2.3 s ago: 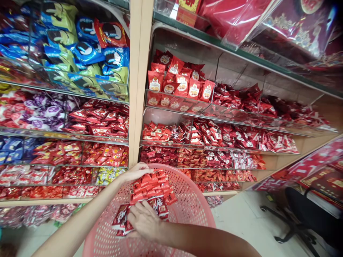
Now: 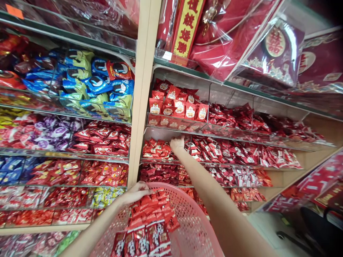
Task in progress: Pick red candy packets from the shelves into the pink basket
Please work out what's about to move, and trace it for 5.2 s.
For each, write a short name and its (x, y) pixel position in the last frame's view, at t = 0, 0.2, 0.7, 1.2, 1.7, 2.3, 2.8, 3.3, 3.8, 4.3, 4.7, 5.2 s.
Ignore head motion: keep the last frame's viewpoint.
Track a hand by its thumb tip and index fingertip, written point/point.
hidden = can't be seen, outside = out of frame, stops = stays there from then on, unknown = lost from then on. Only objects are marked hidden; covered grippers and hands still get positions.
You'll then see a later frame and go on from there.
pink plastic basket: (156, 237) (157, 237) (156, 239) (156, 243) (155, 246) (149, 256) (150, 255) (150, 255) (150, 255) (152, 250) (153, 248) (153, 247)
dark red candy packet: hidden hidden hidden (173, 142) (176, 146) (152, 231) (149, 239) (144, 239) (143, 241) stops
right hand: (173, 142)/(173, 142) (172, 142)/(173, 140) (175, 139)/(175, 137) (172, 141)/(174, 137) (176, 144)/(178, 138) (148, 228)/(151, 222) (146, 256)/(145, 231) outside/(141, 228) outside/(140, 237) (164, 171)/(161, 170) (170, 157)/(165, 152) (170, 152)/(167, 148)

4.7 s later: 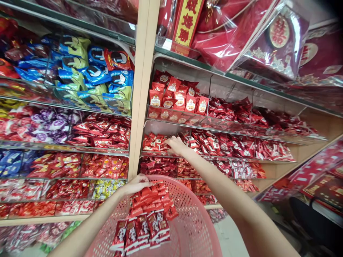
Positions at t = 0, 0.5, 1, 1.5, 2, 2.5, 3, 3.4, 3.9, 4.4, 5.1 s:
pink plastic basket: (153, 233) (153, 232) (152, 238) (150, 240) (150, 239) (150, 235) (154, 227) (154, 221) (155, 222) (155, 223) hidden
dark red candy packet: (168, 143) (168, 141) (155, 188) (133, 233) (132, 233) (131, 232) (132, 228) hidden hidden hidden hidden
dark red candy packet: hidden hidden hidden hidden hidden hidden hidden hidden hidden (179, 142) (164, 174)
right hand: (169, 150)/(165, 145) (169, 144)/(166, 141) (157, 189)/(155, 190) (134, 238)/(143, 230) (132, 235)/(136, 233) (131, 240)/(138, 231) (150, 175)/(157, 183) (176, 145)/(175, 142) (177, 146)/(177, 144) (179, 139)/(179, 141) (179, 188)/(169, 182)

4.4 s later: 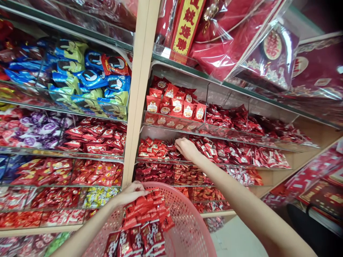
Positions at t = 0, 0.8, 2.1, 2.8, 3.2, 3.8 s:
pink plastic basket: (149, 237) hidden (143, 252) (145, 243) stops
dark red candy packet: (176, 148) (160, 183) (134, 242) (134, 239) hidden hidden
right hand: (176, 145)/(176, 147) (176, 198)/(165, 192) (139, 247)/(140, 247) (138, 251)/(141, 248) (165, 174)/(166, 176) (179, 152)/(179, 154)

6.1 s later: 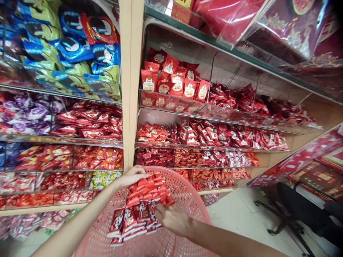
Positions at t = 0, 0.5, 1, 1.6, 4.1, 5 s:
pink plastic basket: (145, 226) (146, 223) (150, 216) (150, 212) (151, 209) (151, 209)
right hand: (162, 216)/(160, 216) (160, 219)/(159, 218) (175, 129)/(174, 128) (176, 133)/(173, 132) unknown

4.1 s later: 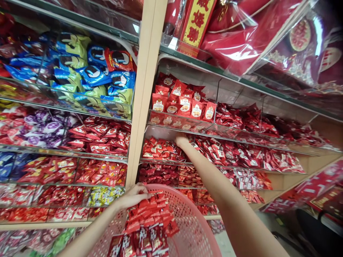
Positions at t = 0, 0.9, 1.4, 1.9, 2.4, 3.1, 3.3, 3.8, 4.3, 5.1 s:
pink plastic basket: (153, 238) (153, 238) (152, 245) (153, 244) (151, 249) outside outside outside outside (149, 252)
dark red candy packet: hidden hidden (176, 147) (176, 153) (178, 176) (163, 208) (160, 210) (159, 223) (153, 239) (156, 237)

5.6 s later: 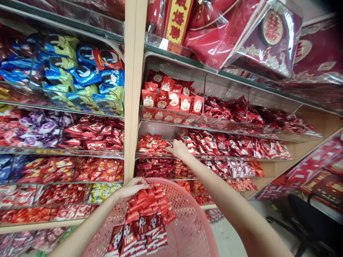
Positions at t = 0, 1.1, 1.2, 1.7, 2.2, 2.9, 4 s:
pink plastic basket: (150, 234) (148, 246) (148, 246) (148, 246) (148, 243) (150, 236) (146, 237)
dark red candy packet: (169, 146) (149, 200) (149, 204) (145, 225) (142, 225) (143, 222) hidden
dark red candy packet: hidden hidden hidden hidden hidden (165, 145) (151, 178)
left hand: (149, 185)/(147, 188) (149, 185)/(148, 187) (149, 185)/(148, 187) (150, 185)/(148, 187) (150, 186)/(148, 188) (149, 185)/(147, 188) (149, 184)/(151, 182)
right hand: (168, 148)/(173, 146) (149, 199)/(154, 192) (148, 201)/(153, 195) (148, 218)/(147, 216) (145, 226)/(145, 223) (162, 147)/(168, 142) (157, 168)/(155, 165)

